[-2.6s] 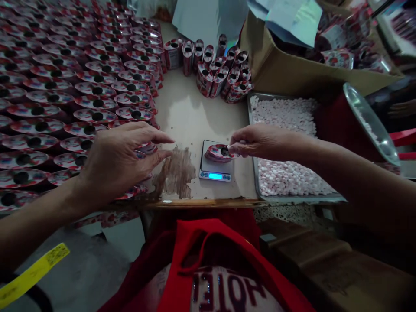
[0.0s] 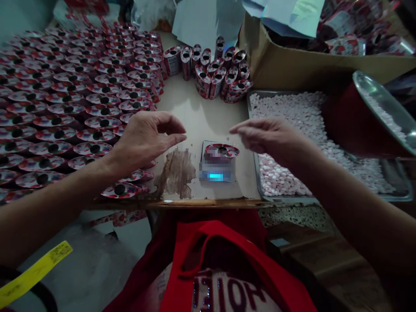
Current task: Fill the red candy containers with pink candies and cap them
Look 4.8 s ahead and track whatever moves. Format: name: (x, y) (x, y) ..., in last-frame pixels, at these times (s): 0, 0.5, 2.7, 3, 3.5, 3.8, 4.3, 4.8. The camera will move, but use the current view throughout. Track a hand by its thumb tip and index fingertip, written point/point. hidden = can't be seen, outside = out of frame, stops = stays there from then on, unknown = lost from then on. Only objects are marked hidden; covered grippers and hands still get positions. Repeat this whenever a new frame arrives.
red oval candy container: (222, 153) (222, 153) (144, 26) hidden hidden hidden hidden hidden
red oval candy container: (172, 61) (172, 61) hidden (180, 69) (217, 155) stops
handful of pink candies: (260, 143) (273, 142) hidden hidden hidden (269, 143) (244, 140) (256, 135)
left hand: (189, 136)/(187, 134) (221, 139)/(220, 133) (154, 17)/(149, 23) (119, 10)/(114, 11) (176, 109)/(182, 102) (185, 154)/(189, 143) (205, 170)/(200, 146) (206, 169)/(203, 148)
right hand: (239, 129)/(235, 131) (264, 136)/(263, 133) unknown

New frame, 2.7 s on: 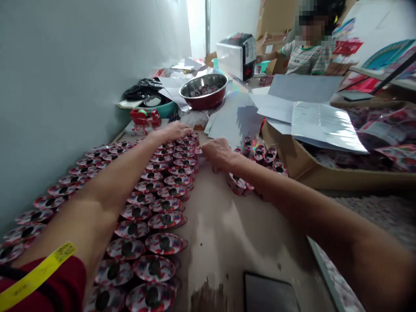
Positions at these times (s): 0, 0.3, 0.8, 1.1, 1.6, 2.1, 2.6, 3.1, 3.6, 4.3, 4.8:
red oval candy container: hidden (220, 190) outside outside outside outside outside outside outside outside outside
red oval candy container: (280, 193) (280, 193) (280, 193) (280, 193) (280, 193) (280, 193) (280, 193) (280, 193) (278, 189) (268, 294) outside
left hand: (194, 131)/(189, 131) (170, 143)/(166, 137) (219, 260)/(223, 233) outside outside outside outside outside outside outside outside

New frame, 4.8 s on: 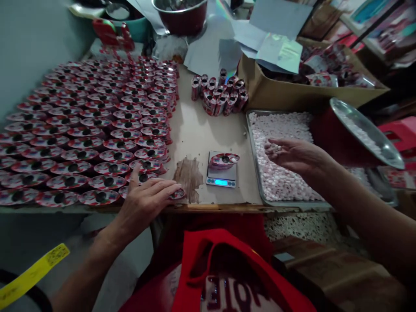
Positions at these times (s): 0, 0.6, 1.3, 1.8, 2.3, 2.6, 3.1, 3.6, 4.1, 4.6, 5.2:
red oval candy container: (224, 161) (224, 161) (226, 161) (283, 140) (283, 143) (253, 144) (225, 163) stops
handful of pink candies: (274, 151) (250, 152) (250, 143) hidden hidden hidden hidden hidden hidden hidden hidden
handful of pink candies: hidden hidden hidden hidden (279, 150) (285, 155) (272, 153) (246, 149) (247, 153) hidden hidden
left hand: (173, 195)/(181, 188) (219, 169)/(213, 149) (226, 167)/(223, 153) (282, 145)/(291, 145) (279, 142)/(288, 137) (263, 150)/(251, 137) (217, 168)/(216, 142) (213, 165)/(216, 141) (212, 172)/(218, 152) (212, 174)/(218, 158) (213, 165)/(216, 153)
right hand: (264, 144)/(269, 144) (244, 151)/(243, 144) (243, 139)/(245, 138) (293, 138)/(291, 136) (279, 144)/(287, 143) (284, 148)/(291, 143) (267, 143)/(269, 140) (232, 140)/(239, 143) (235, 147)/(236, 148) (231, 157)/(228, 158) (230, 159)/(219, 161)

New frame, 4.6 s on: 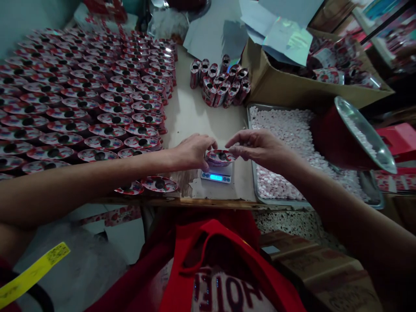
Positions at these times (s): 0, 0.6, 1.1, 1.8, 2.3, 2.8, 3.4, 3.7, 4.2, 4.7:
red oval candy container: (220, 158) (219, 158) (219, 158) (228, 158) (166, 168) stops
red oval candy container: hidden hidden hidden (238, 91) (231, 95) (223, 141) (222, 153) (222, 153) (253, 138) (293, 139)
handful of pink candies: hidden hidden (269, 144) (254, 133) hidden hidden hidden hidden hidden hidden
left hand: (207, 169)/(214, 152) (209, 159)/(212, 146) (205, 163)/(214, 146) (227, 164)/(231, 157) (168, 172)/(178, 168) (177, 133)/(180, 130) (195, 152)/(197, 139) (208, 165)/(212, 140) (248, 142)/(252, 139) (289, 139)/(286, 141)
right hand: (227, 151)/(225, 152) (227, 154)/(215, 155) (268, 147)/(267, 130) (251, 130)/(249, 124) (235, 95)/(232, 93) (230, 143)/(229, 148) (261, 145)/(260, 142) (279, 143)/(280, 136) (266, 142)/(267, 140) (279, 136)/(287, 135)

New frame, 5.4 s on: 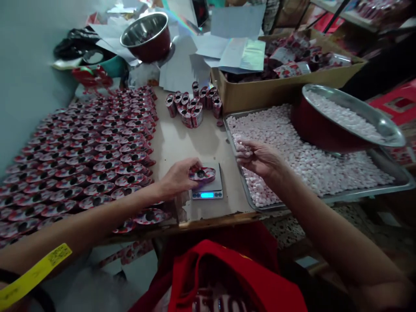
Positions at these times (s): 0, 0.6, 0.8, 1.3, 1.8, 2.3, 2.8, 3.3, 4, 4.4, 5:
red oval candy container: (203, 176) (200, 175) (200, 175) (200, 177) (166, 178) (156, 187) stops
red oval candy container: hidden (198, 116) (198, 116) (198, 116) (198, 116) (197, 115) (201, 173) (205, 172) (205, 172) (205, 172) (192, 168)
handful of pink candies: (244, 153) (228, 157) (214, 159) (207, 167) hidden hidden hidden hidden hidden hidden hidden
left hand: (210, 180)/(203, 172) (163, 174)/(159, 158) (168, 170)/(163, 151) (192, 184)/(192, 165) (170, 185)/(177, 182) (154, 168)/(160, 161) (147, 182)/(156, 163) (172, 217)/(177, 191) (180, 173)/(178, 152) (193, 180)/(196, 161) (193, 172)/(196, 168)
right hand: (239, 142)/(246, 141) (221, 151)/(220, 147) (203, 152)/(205, 148) (197, 159)/(202, 161) (255, 120)/(256, 129) (200, 116)/(201, 117) (206, 175)/(213, 175) (260, 162)/(258, 152) (273, 144)/(274, 143) (205, 169)/(207, 171) (213, 118)/(211, 121)

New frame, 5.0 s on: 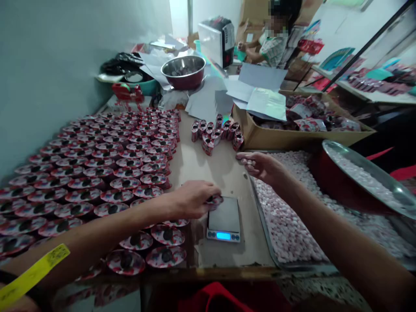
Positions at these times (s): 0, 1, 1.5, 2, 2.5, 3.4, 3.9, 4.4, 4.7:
red oval candy container: (213, 202) (179, 203) (179, 203) (179, 203) (179, 203) (179, 203) (179, 203) hidden hidden
red oval candy container: (208, 145) (226, 209) stops
bunch of red candy containers: (218, 132) (218, 132) (217, 132) (214, 136) (215, 152) (216, 158) (225, 160) stops
left hand: (216, 207)/(218, 202) (189, 188)/(189, 183) (206, 118)/(198, 115) (213, 126)/(211, 122) (215, 144)/(212, 144) (242, 129)/(240, 128) (227, 161)/(230, 152) (218, 220)/(221, 193) (218, 223)/(221, 199)
right hand: (245, 156)/(240, 158) (233, 214)/(234, 219) (248, 147)/(243, 156) (209, 119)/(221, 114) (212, 136)/(219, 134) (312, 196)/(313, 188) (287, 195)/(286, 192) (254, 202)/(257, 201) (240, 210)/(238, 210)

